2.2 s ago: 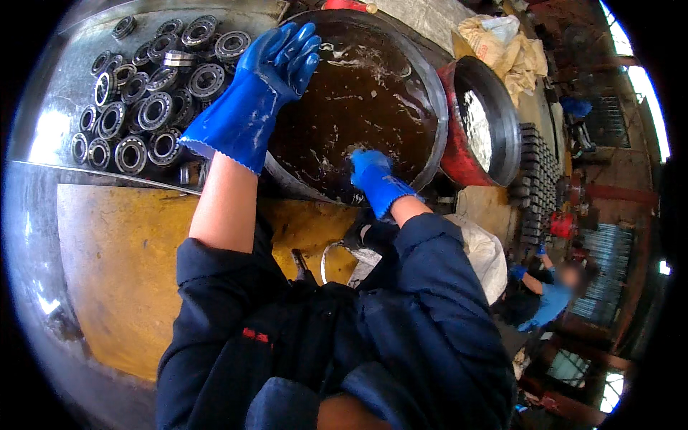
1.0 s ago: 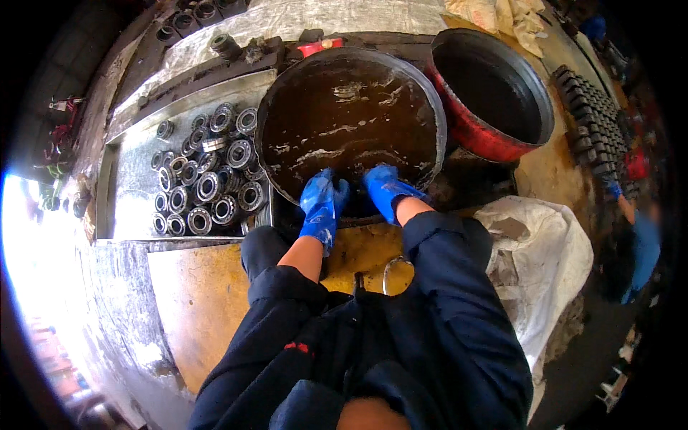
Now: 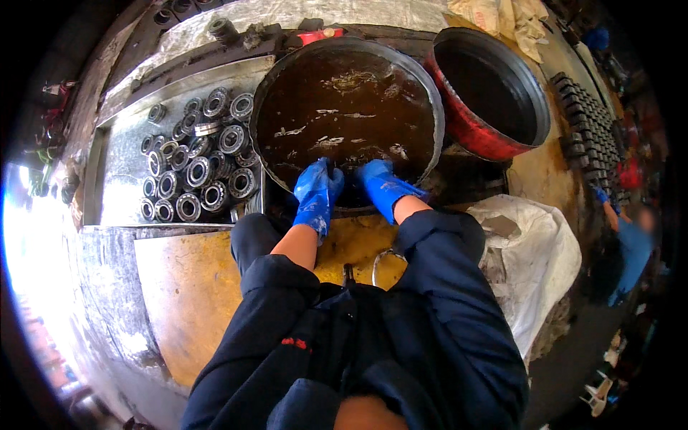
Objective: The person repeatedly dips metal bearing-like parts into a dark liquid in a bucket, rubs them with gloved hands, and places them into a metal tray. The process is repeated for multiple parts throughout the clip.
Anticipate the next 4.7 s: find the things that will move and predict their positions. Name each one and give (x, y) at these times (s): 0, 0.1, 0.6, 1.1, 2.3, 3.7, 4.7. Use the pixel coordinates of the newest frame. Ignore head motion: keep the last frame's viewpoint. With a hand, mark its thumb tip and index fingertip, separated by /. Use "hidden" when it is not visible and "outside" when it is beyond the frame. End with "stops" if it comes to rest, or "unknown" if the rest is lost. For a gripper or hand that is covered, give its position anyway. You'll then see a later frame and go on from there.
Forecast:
steel roller bearing: hidden hidden hidden hidden (347, 172) (369, 132) (354, 134)
left hand: (341, 168)/(329, 160) (327, 173)/(315, 166) (334, 171)/(322, 164) (334, 172)/(326, 166) (330, 174)/(323, 166) (330, 171)/(325, 163) (308, 115)/(335, 124)
right hand: (367, 182)/(370, 175) (362, 196)/(362, 188) (359, 181)/(364, 175) (361, 183)/(363, 176) (347, 184)/(354, 175) (389, 134)/(386, 131) (376, 134)/(369, 129)

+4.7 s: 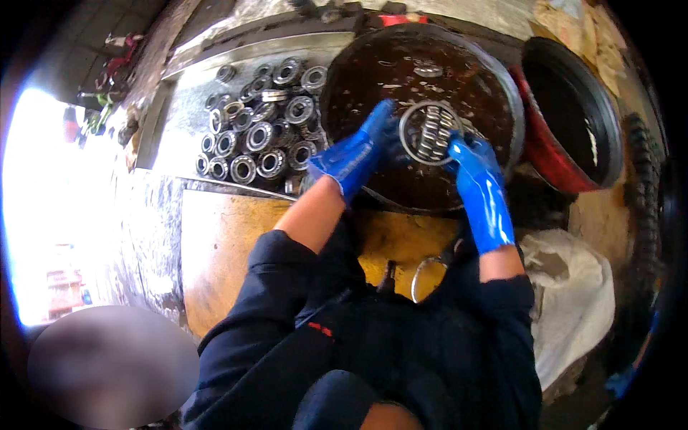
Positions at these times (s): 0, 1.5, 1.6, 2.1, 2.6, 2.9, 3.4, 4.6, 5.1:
steel roller bearing: (430, 132) (414, 121) (416, 123) (427, 122) (433, 124) (432, 123) (431, 117) (423, 126) (404, 116)
left hand: (385, 103)/(412, 118) (390, 97)/(401, 103) (390, 96)/(402, 107) (397, 100)/(410, 104) (422, 119)/(432, 113) (423, 109)/(437, 108) (426, 114)/(435, 115) (394, 130)/(411, 120) (368, 121)/(388, 110)
right hand: (453, 137)/(446, 129) (450, 114)/(435, 117) (449, 115)/(435, 118) (450, 108)/(433, 111) (453, 124)/(433, 122) (456, 123)/(441, 119) (455, 108)/(445, 115) (452, 107)/(453, 116) (442, 108)/(449, 114)

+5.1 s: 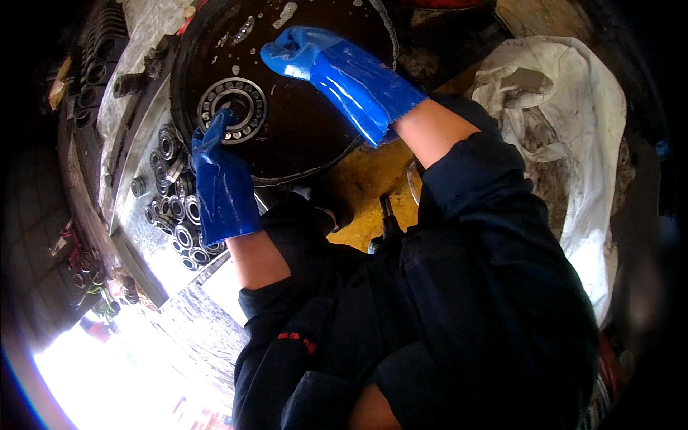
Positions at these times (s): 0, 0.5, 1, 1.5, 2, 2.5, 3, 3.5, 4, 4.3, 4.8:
steel roller bearing: (231, 110) (241, 111) (214, 140) (186, 173) stops
steel roller bearing: hidden hidden hidden hidden hidden hidden hidden hidden (313, 63) (327, 109) (316, 120)
left hand: (220, 139)/(223, 114) (221, 125)/(228, 112) (197, 178)/(183, 160) (162, 182)/(164, 176) (172, 135)/(179, 115) (160, 155)/(163, 141) (166, 138)/(170, 120) (168, 126)/(175, 109) (161, 131)/(165, 111) (156, 140)/(157, 120) (153, 145)/(156, 123)
right hand: (263, 57)/(282, 50) (265, 66)/(283, 59) (289, 78)/(298, 62) (295, 91)/(305, 75) (318, 64)/(341, 39) (316, 55)/(334, 29) (343, 21)/(337, 10) (340, 7)/(342, 2) (307, 72)/(317, 68) (315, 112)/(325, 97) (310, 136)/(322, 119)

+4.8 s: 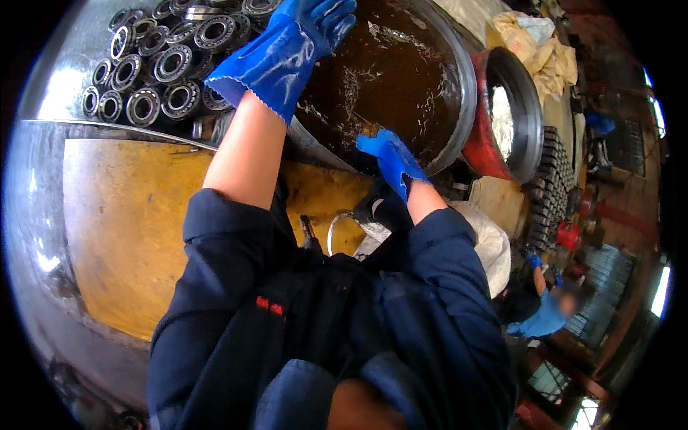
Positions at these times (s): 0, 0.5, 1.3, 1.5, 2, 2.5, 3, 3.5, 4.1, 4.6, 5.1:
steel roller bearing: (368, 135) (364, 135) (365, 120) (368, 114) (368, 125) (370, 123) (373, 126) (369, 127) (374, 127) (374, 127) hidden
left hand: outside outside outside outside outside outside outside outside outside (349, 3)/(370, 5) (347, 121)/(342, 118)
right hand: (358, 140)/(364, 136) (350, 144)/(366, 137) (355, 124)/(369, 115) (360, 119)/(372, 115) (354, 138)/(371, 130) (358, 129)/(368, 122) (360, 131)/(374, 125) (359, 131)/(375, 121) (364, 130)/(374, 120) (366, 134)/(370, 128) (365, 121)/(365, 122)

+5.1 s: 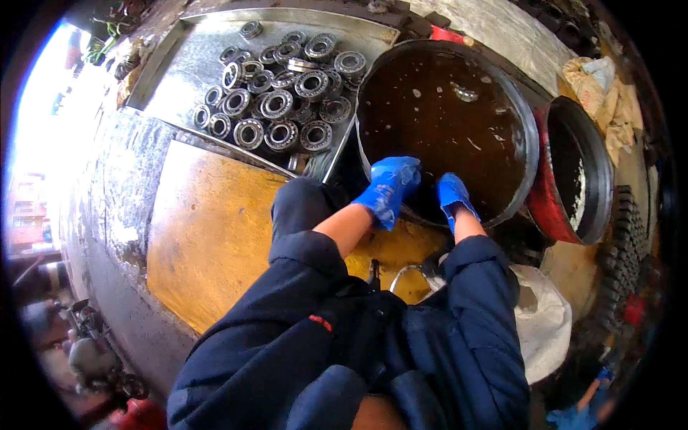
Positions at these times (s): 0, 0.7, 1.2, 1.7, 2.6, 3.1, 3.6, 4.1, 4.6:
right hand: (437, 178)/(439, 179) (433, 178)/(435, 183) (434, 190)/(441, 183) (433, 180)/(437, 177) (440, 193)/(440, 185) (433, 182)/(436, 183) (444, 189)/(446, 183) (435, 180)/(439, 183) (442, 186)/(444, 184)

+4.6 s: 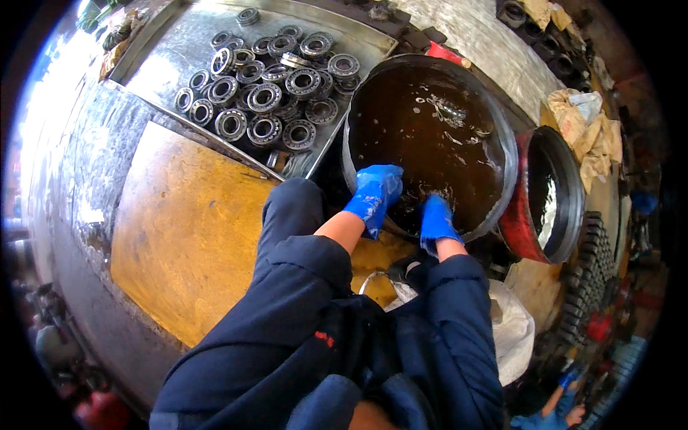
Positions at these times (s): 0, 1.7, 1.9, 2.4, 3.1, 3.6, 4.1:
steel roller bearing: hidden (409, 195) (409, 195) (409, 195) (409, 195) (416, 193) (443, 198)
right hand: (419, 198)/(420, 195) (407, 206)/(411, 203) (415, 205)/(420, 201) (414, 202)/(416, 199) (414, 197)/(419, 196) (415, 198)/(418, 197) (407, 196)/(410, 191)

